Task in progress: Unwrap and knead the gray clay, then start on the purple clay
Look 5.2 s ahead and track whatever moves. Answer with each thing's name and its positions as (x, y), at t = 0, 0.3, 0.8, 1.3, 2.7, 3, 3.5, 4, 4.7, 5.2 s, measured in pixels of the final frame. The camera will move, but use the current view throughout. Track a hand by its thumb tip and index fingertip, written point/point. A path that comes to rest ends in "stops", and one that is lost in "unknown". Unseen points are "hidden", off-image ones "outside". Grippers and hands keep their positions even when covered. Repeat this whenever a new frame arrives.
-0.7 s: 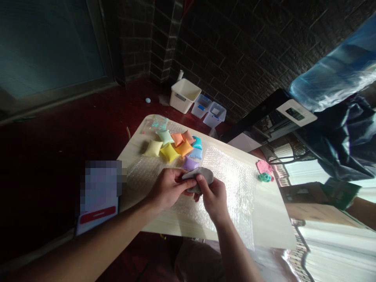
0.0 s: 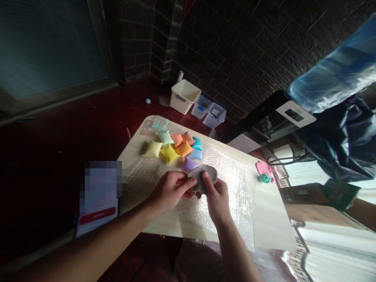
gray clay lump: (202, 177) (203, 177) (201, 177) (196, 170) (194, 172) (196, 170) (198, 168) (199, 170) (202, 171) (200, 168)
left hand: (201, 178)/(197, 187) (199, 174)/(197, 184) (198, 173)/(196, 183) (199, 174)/(197, 178) (201, 179)/(198, 176) (199, 177)/(198, 173) (197, 177)/(195, 174) (199, 178)/(195, 175) (200, 178)/(199, 177) (199, 175)/(198, 174)
right hand: (204, 172)/(198, 186) (204, 172)/(200, 186) (194, 180)/(194, 187) (201, 175)/(196, 187) (200, 177)/(195, 174) (197, 178)/(197, 184) (197, 179)/(195, 181) (193, 181)/(192, 182) (196, 179)/(196, 182) (200, 177)/(197, 181)

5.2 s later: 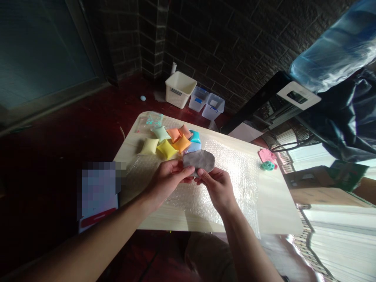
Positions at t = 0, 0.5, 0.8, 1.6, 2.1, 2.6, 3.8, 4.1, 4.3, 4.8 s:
gray clay lump: (199, 161) (197, 163) (197, 163) (202, 163) (198, 162) (202, 161) (188, 170) (189, 170) (190, 173) (192, 174)
left hand: (198, 168)/(198, 167) (199, 174)/(197, 172) (199, 173)/(197, 171) (198, 173)/(197, 172) (196, 166)/(194, 171) (196, 168)/(196, 176) (194, 165)/(192, 169) (194, 165)/(195, 167) (196, 165)/(196, 164) (194, 163)/(195, 170)

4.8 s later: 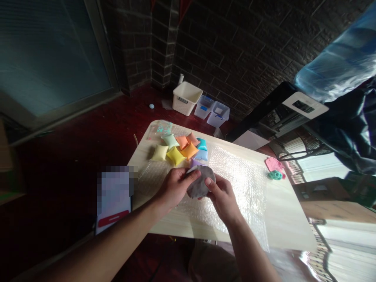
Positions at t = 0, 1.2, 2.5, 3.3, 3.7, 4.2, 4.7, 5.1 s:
gray clay lump: (200, 181) (199, 180) hidden (193, 187) stops
left hand: (202, 170)/(202, 177) (195, 166)/(196, 175) (193, 167)/(215, 171) (179, 159)/(205, 170) (182, 160)/(207, 171) (182, 162)/(208, 170) stops
right hand: (205, 178)/(200, 179) (202, 178)/(199, 186) (192, 193)/(197, 165) (205, 202)/(199, 180) (196, 202)/(192, 187) (196, 200)/(192, 187) (195, 200)/(192, 187) (199, 203)/(195, 189)

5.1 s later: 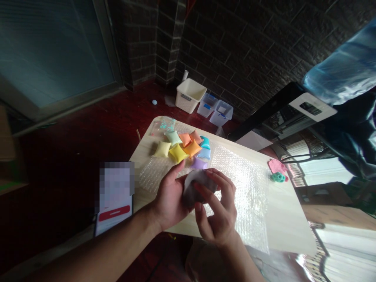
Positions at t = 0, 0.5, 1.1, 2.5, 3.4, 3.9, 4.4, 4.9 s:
gray clay lump: (199, 186) (193, 179) (193, 179) (191, 178) (193, 177) (193, 177) stops
left hand: (186, 161)/(211, 167) (180, 156)/(200, 157) (182, 158)/(204, 161) (178, 156)/(200, 158) (177, 155)/(202, 158) (178, 153)/(203, 157) (192, 165)/(205, 162) (195, 165)/(210, 163)
right hand: (202, 202)/(198, 188) (212, 194)/(209, 177) (202, 190)/(200, 175) (198, 195)/(194, 184) (188, 200)/(188, 186) (192, 201)/(189, 186) (189, 205)/(187, 183) (195, 202)/(190, 187)

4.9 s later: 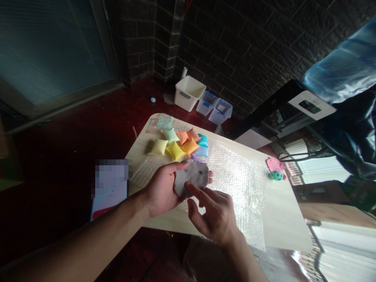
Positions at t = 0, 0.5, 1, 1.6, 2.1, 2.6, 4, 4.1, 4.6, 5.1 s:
gray clay lump: (191, 177) (188, 174) (188, 173) (189, 172) (186, 173) (189, 174) (185, 169) (186, 169) (186, 172) (186, 175)
left hand: (191, 162)/(206, 161) (185, 158)/(200, 155) (184, 159)/(198, 152) (185, 159)/(197, 152) (180, 156)/(199, 155) (183, 159)/(201, 158) (178, 158)/(194, 153) (178, 158)/(194, 153) (178, 158)/(194, 153) (180, 160)/(199, 157)
right hand: (191, 200)/(186, 185) (193, 198)/(193, 175) (185, 200)/(194, 172) (178, 206)/(183, 178) (192, 218)/(190, 207) (181, 215)/(179, 208) (170, 217)/(179, 186) (169, 218)/(179, 185) (158, 228)/(171, 190) (174, 218)/(178, 184)

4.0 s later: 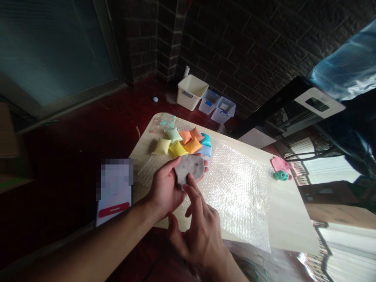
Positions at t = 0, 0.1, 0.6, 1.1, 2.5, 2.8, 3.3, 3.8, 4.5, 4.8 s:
gray clay lump: (189, 169) (190, 169) (190, 172) (190, 175) (206, 184) (206, 182) (210, 178) (208, 181) (196, 199) (200, 194)
left hand: (182, 157)/(197, 152) (182, 157)/(198, 153) (182, 158)/(198, 153) (184, 159)/(203, 157) (205, 172)/(206, 175) (203, 168)/(202, 169) (207, 175)/(207, 171) (205, 178)/(202, 172) (198, 165)/(218, 180) (225, 186)/(247, 193)
right hand: (175, 217)/(183, 186) (173, 218)/(183, 185) (163, 228)/(175, 190) (178, 217)/(182, 184) (217, 176)/(212, 181) (218, 177)/(211, 185) (221, 173)/(212, 173) (211, 178)/(207, 183) (197, 209)/(205, 174) (207, 233)/(213, 183)

